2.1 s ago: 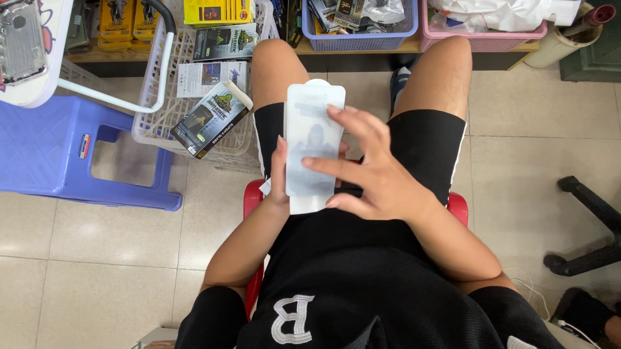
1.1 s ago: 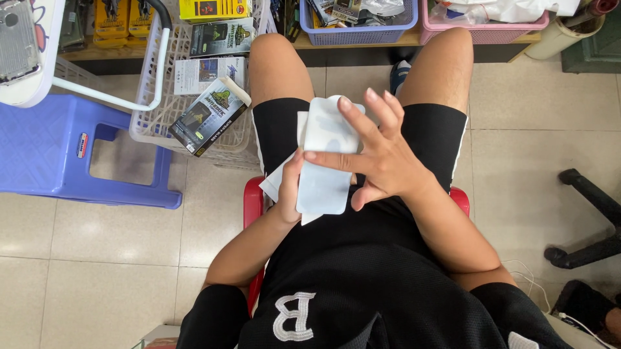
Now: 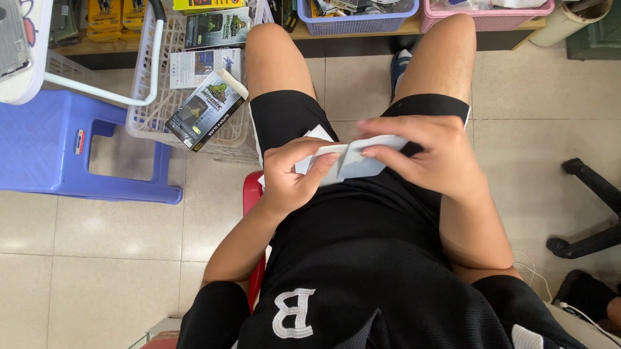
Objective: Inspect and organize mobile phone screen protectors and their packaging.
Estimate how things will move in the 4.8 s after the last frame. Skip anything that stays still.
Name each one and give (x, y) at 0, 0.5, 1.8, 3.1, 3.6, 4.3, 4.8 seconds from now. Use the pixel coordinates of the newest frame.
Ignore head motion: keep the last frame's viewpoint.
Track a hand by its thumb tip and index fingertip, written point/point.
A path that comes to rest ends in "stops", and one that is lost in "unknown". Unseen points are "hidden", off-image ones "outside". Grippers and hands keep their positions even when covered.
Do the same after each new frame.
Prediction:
black screen protector box: (206, 111) (206, 111) (206, 111) (206, 111) (209, 105) (291, 124) (298, 121)
glass screen protector: (367, 157) (444, 149) (430, 120) hidden hidden hidden hidden
white protector sleeve: (325, 165) (338, 161) (336, 152) (338, 135) (342, 124) (347, 137) (336, 141)
left hand: (333, 153)/(336, 146) (335, 160)/(331, 148) (336, 155)/(329, 138) (272, 109)/(256, 84) (235, 123)/(195, 78) (302, 146)/(285, 105) (305, 142)/(281, 95)
right hand: (367, 148)/(368, 127) (508, 141)/(544, 120) (464, 110)/(507, 98) (355, 135)/(350, 118) (373, 118)/(387, 105) (387, 142)/(401, 148) (362, 158)/(390, 156)

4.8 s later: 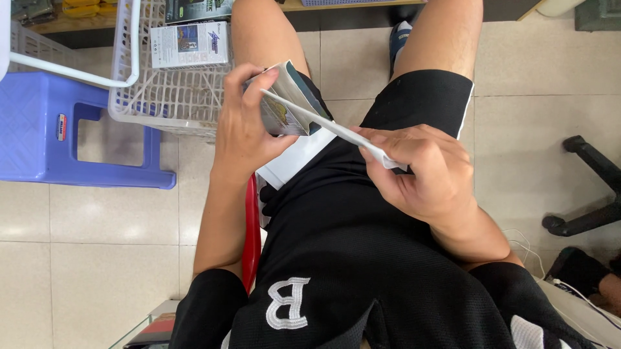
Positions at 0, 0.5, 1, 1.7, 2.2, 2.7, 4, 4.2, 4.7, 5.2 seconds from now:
black screen protector box: (289, 105) (293, 116) (300, 112) (217, 88) (202, 80) (187, 98) stops
white protector sleeve: (332, 127) (349, 127) hidden hidden hidden hidden hidden hidden hidden hidden
glass screen protector: hidden hidden hidden hidden hidden hidden (425, 148) (445, 183) (354, 174) (309, 123)
white protector sleeve: (294, 158) (294, 158) (294, 158) (295, 144) (290, 136) (319, 177) (345, 159) (324, 136) (325, 164) (259, 106)
left hand: (299, 127)/(272, 76) (312, 130)/(298, 86) (314, 136)/(277, 73) (236, 103)/(202, 50) (228, 91)/(191, 43) (321, 186)/(363, 152) (350, 173)/(376, 142) (339, 130)/(373, 113) (326, 174)/(386, 147) (267, 117)/(330, 79)
right hand: (360, 146)/(391, 144) (374, 133)/(406, 126) (336, 151)/(338, 92) (312, 122)/(310, 104) (322, 96)/(319, 84) (334, 127)/(336, 120) (485, 138)/(493, 127) (538, 151)/(533, 141) (386, 123)/(387, 108) (323, 232)/(296, 192)

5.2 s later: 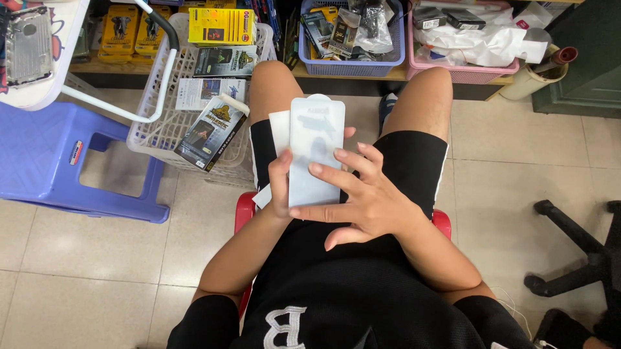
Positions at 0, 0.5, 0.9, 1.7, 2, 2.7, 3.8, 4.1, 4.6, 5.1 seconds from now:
black screen protector box: (212, 132) (212, 132) (212, 132) (212, 132) (212, 132) (212, 132) (212, 132) (218, 126) (235, 102) (292, 125)
glass screen protector: (316, 155) (337, 168) (349, 186) (366, 172) (465, 145) (408, 163) hidden hidden hidden hidden
white protector sleeve: (280, 136) (304, 147) (328, 157) (326, 165) (329, 167) (327, 166) (335, 151) (337, 142) (331, 147) (337, 132)
left hand: (283, 147)/(334, 123) (306, 158)/(347, 155) (322, 166)/(371, 187) (342, 164)/(348, 157) (336, 164)/(335, 153) (341, 172)/(334, 158) (313, 151)/(312, 122) (236, 137)/(204, 106) (268, 122)/(196, 78) (309, 149)/(278, 102)
right hand: (323, 251)/(302, 213) (365, 232)/(324, 172) (395, 171)/(353, 125) (381, 162)/(390, 155) (515, 142)/(523, 125) (448, 162)/(467, 149) (355, 156)/(347, 128) (362, 143)/(368, 135) (368, 147)/(383, 137) (371, 150)/(395, 146)

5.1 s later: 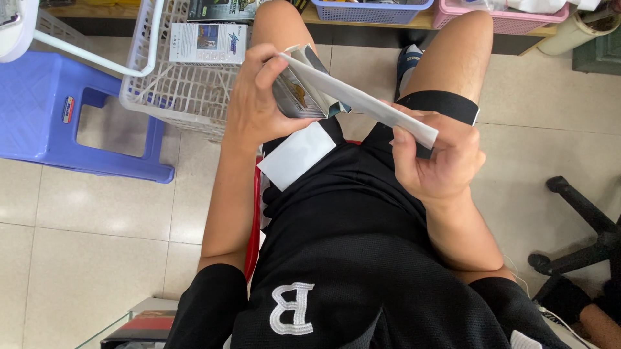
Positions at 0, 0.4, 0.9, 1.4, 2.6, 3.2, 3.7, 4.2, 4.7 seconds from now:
black screen protector box: (303, 89) (297, 91) (309, 93) (319, 92) (226, 96) stops
white protector sleeve: (359, 100) (385, 102) (387, 96) hidden hidden hidden hidden hidden hidden
glass screen protector: hidden hidden hidden hidden hidden hidden (391, 158) (433, 175) (366, 152)
white protector sleeve: (297, 155) (297, 155) (297, 155) (297, 155) (335, 138) (372, 155) (367, 162) (375, 139) (338, 139)
left hand: (321, 114)/(286, 59) (315, 110)/(277, 53) (321, 117)/(297, 60) (329, 124)/(302, 56) (262, 77)/(247, 49) (377, 176)/(395, 137) (380, 187)/(396, 143) (368, 152)/(396, 136) (335, 166)/(389, 144)
right hand: (399, 124)/(430, 121) (415, 110)/(443, 102) (418, 103)/(448, 87) (389, 120)/(416, 57) (380, 107)/(386, 93) (390, 155)/(405, 146) (399, 152)/(416, 139) (499, 153)/(513, 139) (390, 147)/(404, 109)

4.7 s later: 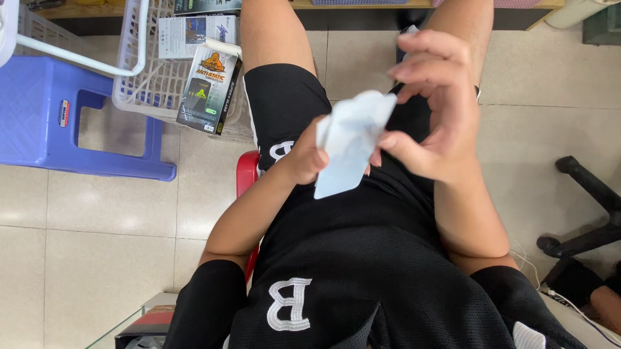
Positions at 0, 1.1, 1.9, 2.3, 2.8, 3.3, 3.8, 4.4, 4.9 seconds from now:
glass screen protector: (353, 143) (316, 108) (355, 128) (371, 134) (517, 106) (480, 125) (452, 129) (408, 107) hidden
white protector sleeve: (323, 131) (269, 83) (324, 100) (340, 116) (343, 134) (347, 131) (347, 132) (329, 116) (330, 116)
left hand: (320, 159)/(380, 133) (270, 95)/(328, 83) (323, 109)/(375, 116) (345, 125)/(383, 128) (344, 125)/(348, 114) (353, 132)/(349, 115) (351, 128)/(348, 112) (349, 123)/(350, 113) (339, 115)/(339, 103)
right hand: (375, 138)/(390, 97) (327, 220)/(296, 159) (403, 138)/(352, 70) (381, 117)/(390, 74) (604, 104)/outside (555, 133)/(600, 105) (534, 142)/(557, 118) (451, 93)/(506, 74) (366, 111)/(373, 105)

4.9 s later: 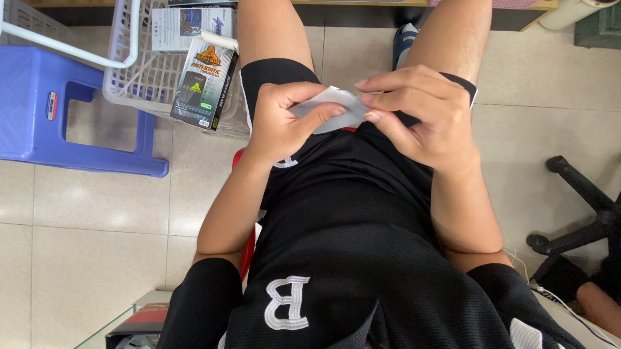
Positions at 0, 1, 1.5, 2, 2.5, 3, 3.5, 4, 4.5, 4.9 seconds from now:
black screen protector box: (204, 81) (195, 63) (262, 68) (278, 82) (277, 86) (293, 86) (306, 90) (308, 89) (312, 92) (313, 91)
white protector sleeve: (332, 110) (369, 69) (372, 82) (366, 72) (349, 90) hidden hidden hidden hidden hidden
left hand: (339, 111)/(339, 98) (225, 68)/(152, 29) (308, 95)/(249, 36) (304, 91)/(272, 64) (307, 92)/(275, 49) (318, 103)/(287, 42) (328, 130)/(309, 49) (329, 130)/(322, 59) (332, 130)/(328, 67) (331, 127)/(326, 60)
right hand: (368, 106)/(375, 100) (416, 62)/(428, 51) (412, 92)/(430, 64) (415, 81)/(448, 60) (386, 89)/(408, 85) (338, 121)/(347, 79) (338, 102)/(344, 49) (337, 106)/(338, 50) (343, 88)/(340, 59) (336, 93)/(337, 55)

